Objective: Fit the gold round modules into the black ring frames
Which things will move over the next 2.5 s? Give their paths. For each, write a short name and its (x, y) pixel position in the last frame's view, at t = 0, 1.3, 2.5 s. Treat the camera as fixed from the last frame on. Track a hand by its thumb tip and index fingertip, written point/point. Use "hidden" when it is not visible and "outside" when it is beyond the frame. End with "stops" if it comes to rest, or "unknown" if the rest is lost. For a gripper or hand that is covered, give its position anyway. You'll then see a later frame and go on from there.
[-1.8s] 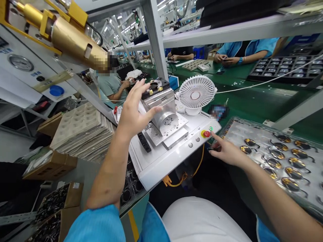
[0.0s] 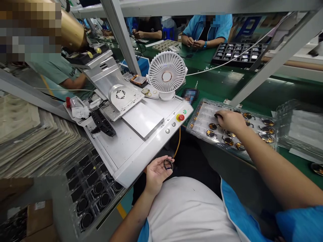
black ring frame: (168, 164) (164, 172) (166, 168)
gold round module: hidden (156, 149) (171, 154)
left hand: (171, 171)/(167, 158) (172, 180)/(156, 153) (172, 179)/(162, 157)
right hand: (214, 118)/(213, 119) (161, 133)/(168, 134) (167, 156)/(174, 156)

